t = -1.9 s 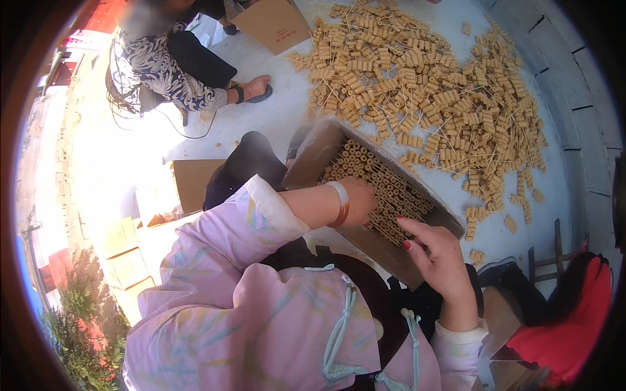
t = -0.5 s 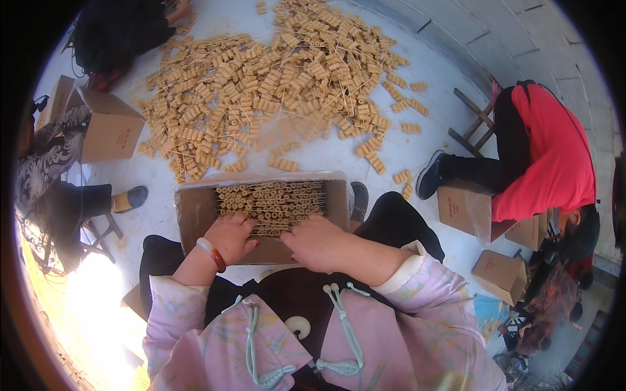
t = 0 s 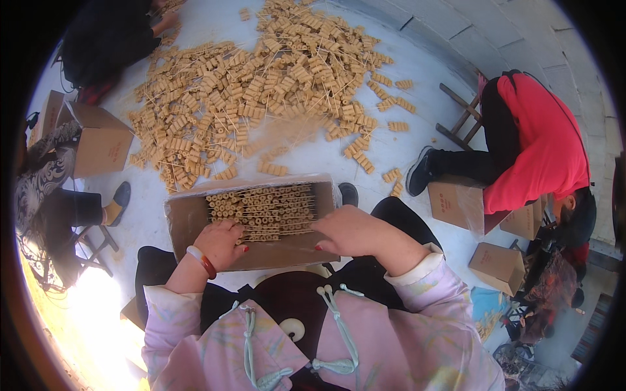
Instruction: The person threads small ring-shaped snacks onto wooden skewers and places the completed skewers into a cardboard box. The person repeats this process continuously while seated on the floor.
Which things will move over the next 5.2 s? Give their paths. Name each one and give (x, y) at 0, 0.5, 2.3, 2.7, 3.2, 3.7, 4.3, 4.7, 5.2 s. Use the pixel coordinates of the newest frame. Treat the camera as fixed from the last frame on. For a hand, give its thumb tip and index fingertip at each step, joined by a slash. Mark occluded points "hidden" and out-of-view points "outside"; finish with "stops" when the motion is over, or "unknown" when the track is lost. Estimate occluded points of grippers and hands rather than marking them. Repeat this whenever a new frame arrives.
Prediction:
right hand: (321, 246)/(323, 233) (321, 246)/(325, 236) (313, 249)/(312, 233) (316, 249)/(305, 228) (313, 249)/(303, 229) (315, 247)/(304, 227) (311, 246)/(302, 225) (308, 245)/(300, 226) (355, 109)/(354, 107)

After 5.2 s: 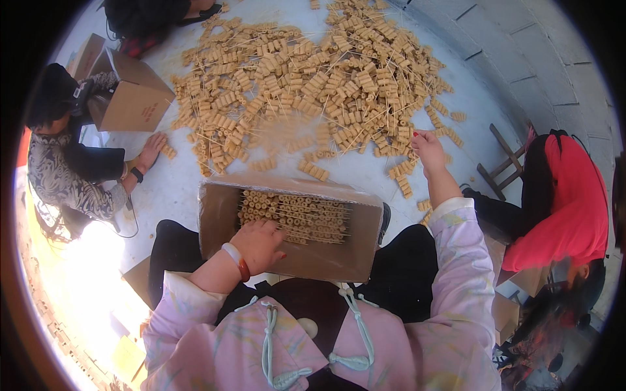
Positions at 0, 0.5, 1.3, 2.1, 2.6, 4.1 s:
bunch of wooden skewers with ring snacks: hidden hidden (403, 129) (288, 187) (280, 173) (280, 183)
left hand: (281, 255)/(284, 234) (278, 256)/(280, 234) (280, 260)/(282, 238) (254, 203)/(277, 165) (259, 186)/(268, 162) (273, 188)/(280, 158)
right hand: (414, 134)/(412, 131) (384, 119)/(390, 125) (401, 133)/(401, 135) (303, 253)/(291, 251) (292, 222)/(287, 213) (306, 200)/(314, 173)

